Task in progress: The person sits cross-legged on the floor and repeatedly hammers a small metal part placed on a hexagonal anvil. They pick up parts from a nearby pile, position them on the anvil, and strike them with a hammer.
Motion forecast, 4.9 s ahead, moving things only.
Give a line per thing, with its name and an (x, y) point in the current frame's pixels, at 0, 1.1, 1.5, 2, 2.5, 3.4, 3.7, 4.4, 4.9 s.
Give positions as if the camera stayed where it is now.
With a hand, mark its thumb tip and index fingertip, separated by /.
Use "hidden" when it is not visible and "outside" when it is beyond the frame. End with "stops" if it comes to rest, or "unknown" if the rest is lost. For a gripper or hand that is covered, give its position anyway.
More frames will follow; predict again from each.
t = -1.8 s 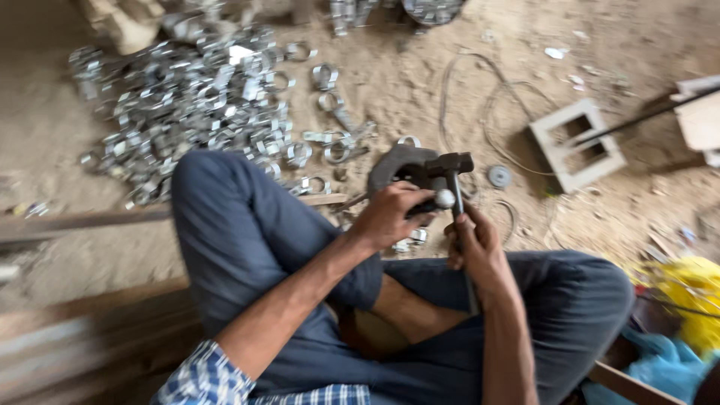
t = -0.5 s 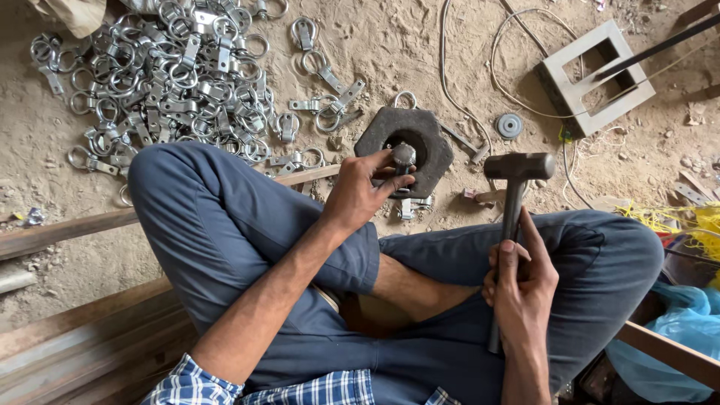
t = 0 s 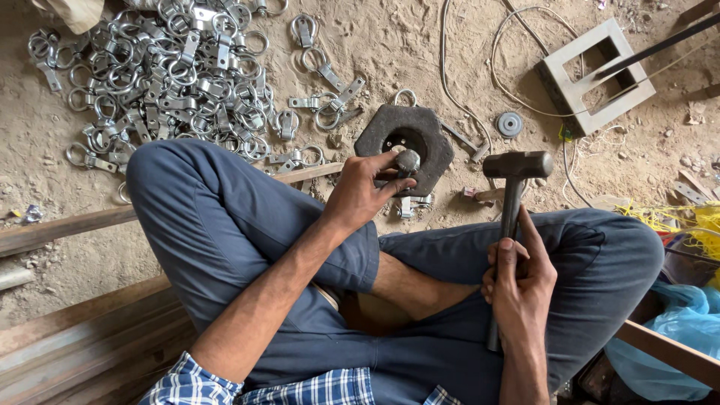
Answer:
small steel hammer: (512, 206) (509, 208) (511, 208) (511, 209) (511, 208) (508, 207) (506, 207) (462, 204) (501, 221)
round-headed steel punch: (405, 168) (410, 155) (408, 153) (411, 155) (412, 157) (416, 162) (418, 167) (414, 174) (410, 169)
right hand: (503, 240)/(522, 208) (502, 239)/(522, 208) (502, 240)/(523, 208) (502, 239)/(522, 207) (502, 239)/(523, 206) (501, 237)/(521, 206) (495, 241)/(517, 208) (462, 262)/(478, 220) (479, 275)/(504, 234)

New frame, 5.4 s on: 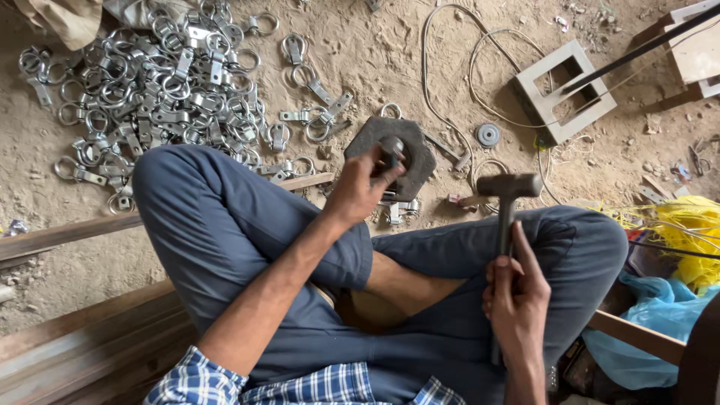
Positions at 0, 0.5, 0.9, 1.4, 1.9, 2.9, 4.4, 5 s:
small steel hammer: (505, 222) (492, 209) (493, 211) (493, 215) (489, 212) (501, 222) (492, 212) (490, 214)
round-headed steel punch: (390, 154) (390, 180) (376, 176) (377, 178) (391, 186) (381, 148) (426, 172) (428, 173)
left hand: (401, 172)/(397, 161) (388, 198)/(384, 168) (394, 191)/(383, 178) (394, 190)/(389, 173) (382, 192)/(395, 182) (387, 159)/(387, 141) (425, 189)/(430, 164) (424, 190)/(431, 166)
right hand: (498, 258)/(517, 223) (486, 244)/(500, 214) (486, 244)/(501, 209) (487, 248)/(504, 213) (481, 248)/(494, 215) (496, 256)/(507, 225) (490, 243)/(502, 211) (487, 247)/(500, 213)

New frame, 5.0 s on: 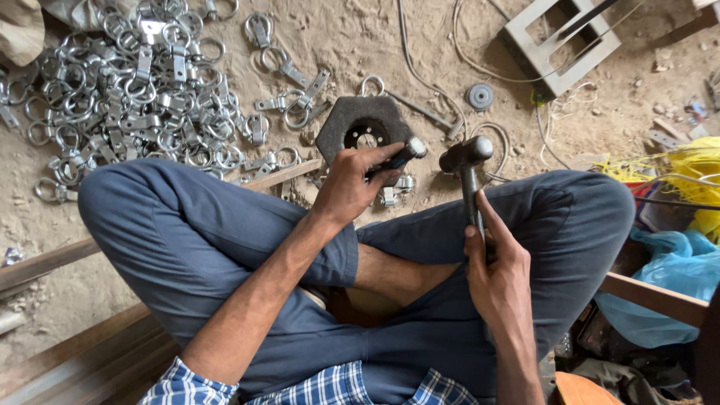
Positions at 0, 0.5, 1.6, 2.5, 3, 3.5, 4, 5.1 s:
round-headed steel punch: (402, 156) (396, 169) (375, 153) (351, 148) (349, 155) (347, 178) (356, 172) (388, 155)
left hand: (400, 175)/(404, 149) (395, 184)/(400, 157) (379, 169)/(374, 144) (362, 159)/(359, 145) (361, 163)/(356, 151) (367, 175)/(354, 170) (370, 177)/(361, 154) (400, 172)/(395, 147)
right hand: (470, 231)/(481, 192) (457, 241)/(473, 200) (464, 226)/(479, 192) (463, 223)/(479, 190) (464, 224)/(480, 190) (464, 228)/(482, 191) (464, 229)/(481, 193) (459, 224)/(472, 190)

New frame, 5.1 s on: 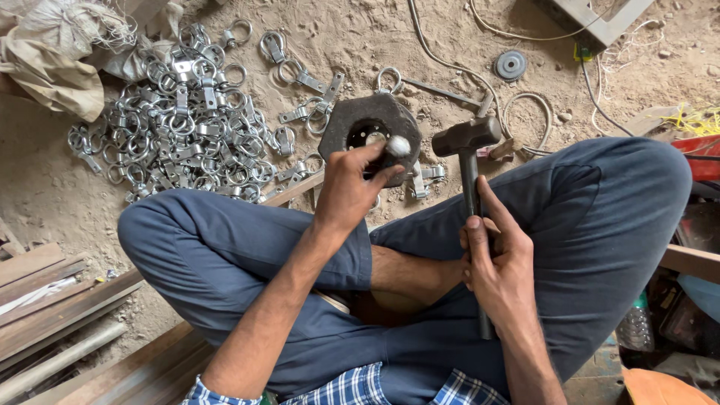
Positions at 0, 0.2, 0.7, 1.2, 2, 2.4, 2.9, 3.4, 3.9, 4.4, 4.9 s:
small steel hammer: (470, 185) (471, 185) (476, 191) (510, 179) (488, 185) (485, 185) (481, 184) (486, 179) (495, 182) (494, 182) (502, 178)
round-headed steel punch: (390, 154) (396, 166) (390, 173) (370, 159) (380, 159) (385, 158) (389, 158) (401, 168) (410, 177) (377, 145) (385, 157)
left hand: (404, 171)/(397, 145) (411, 177)/(404, 152) (407, 183)/(396, 155) (388, 173)/(382, 152) (393, 173)/(389, 152) (398, 173)/(393, 152) (401, 175)/(397, 153) (409, 185)/(403, 159) (413, 184)/(418, 171) (386, 165)/(369, 140) (377, 174)/(377, 154)
right hand: (469, 219)/(482, 180) (471, 224)/(486, 183) (478, 255)/(495, 207) (510, 237)/(529, 186) (491, 227)/(498, 182) (489, 226)/(496, 181) (484, 225)/(492, 181) (493, 220)/(494, 183) (506, 221)/(513, 187) (504, 222)/(510, 186) (514, 217)/(522, 182)

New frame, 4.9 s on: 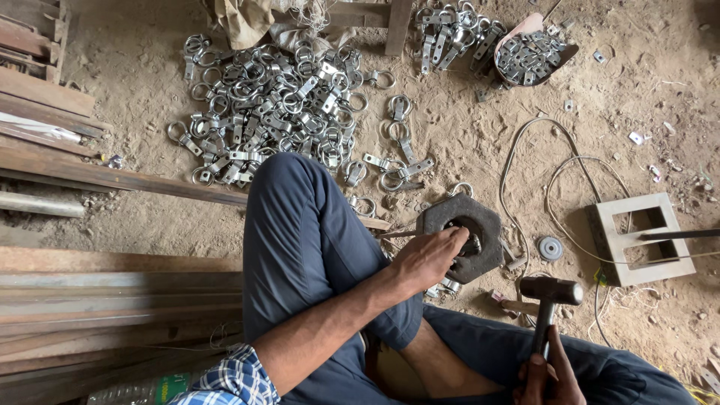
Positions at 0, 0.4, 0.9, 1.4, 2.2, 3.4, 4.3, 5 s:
small steel hammer: (544, 318) (542, 317) (542, 320) (544, 319) (549, 315) (510, 315) (569, 361) (566, 359)
round-headed steel punch: (465, 240) (465, 241) (458, 246) (457, 241) (482, 233) (478, 270) (476, 270) (460, 232)
left hand: (447, 246)/(460, 233) (450, 255)/(459, 239) (447, 262)/(455, 234) (460, 257)/(455, 235) (484, 254)/(481, 234) (484, 279)/(490, 267) (474, 283)/(483, 262) (471, 249)/(466, 240)
right hand: (540, 355)/(557, 332) (537, 354)/(554, 331) (536, 355)/(554, 332) (537, 354)/(555, 331) (539, 345)/(557, 316) (487, 331)/(498, 314) (534, 386)/(570, 368) (538, 394)/(573, 375)

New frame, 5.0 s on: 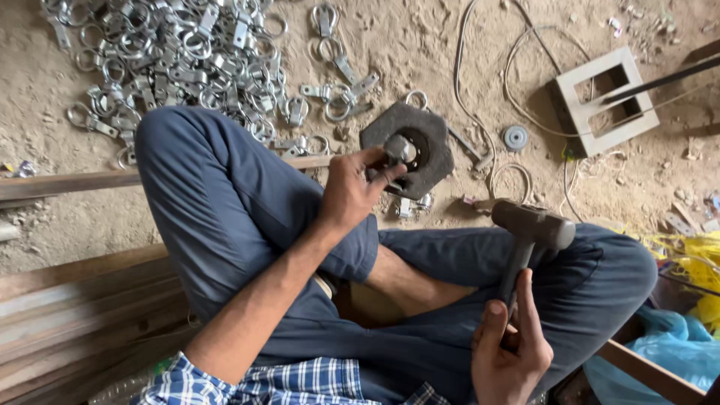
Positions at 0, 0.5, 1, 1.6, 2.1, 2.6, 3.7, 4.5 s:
small steel hammer: (519, 259) (522, 248) (522, 247) (526, 249) (529, 247) (528, 247) (490, 274) (492, 253)
round-headed steel punch: (391, 155) (407, 171) (411, 150) (408, 163) (401, 153) (408, 166) (412, 184) (410, 182)
left hand: (405, 171)/(402, 162) (416, 187)/(409, 170) (417, 164)/(412, 145) (416, 180)/(410, 163) (412, 170)/(407, 153) (417, 183)/(411, 165) (413, 197)/(419, 172) (418, 196)/(416, 171)
right hand: (495, 301)/(528, 272) (501, 285)/(532, 256) (501, 284)/(532, 254) (504, 284)/(536, 254) (507, 284)/(539, 255) (507, 284)/(537, 256) (450, 302)/(473, 270) (464, 300)/(491, 259)

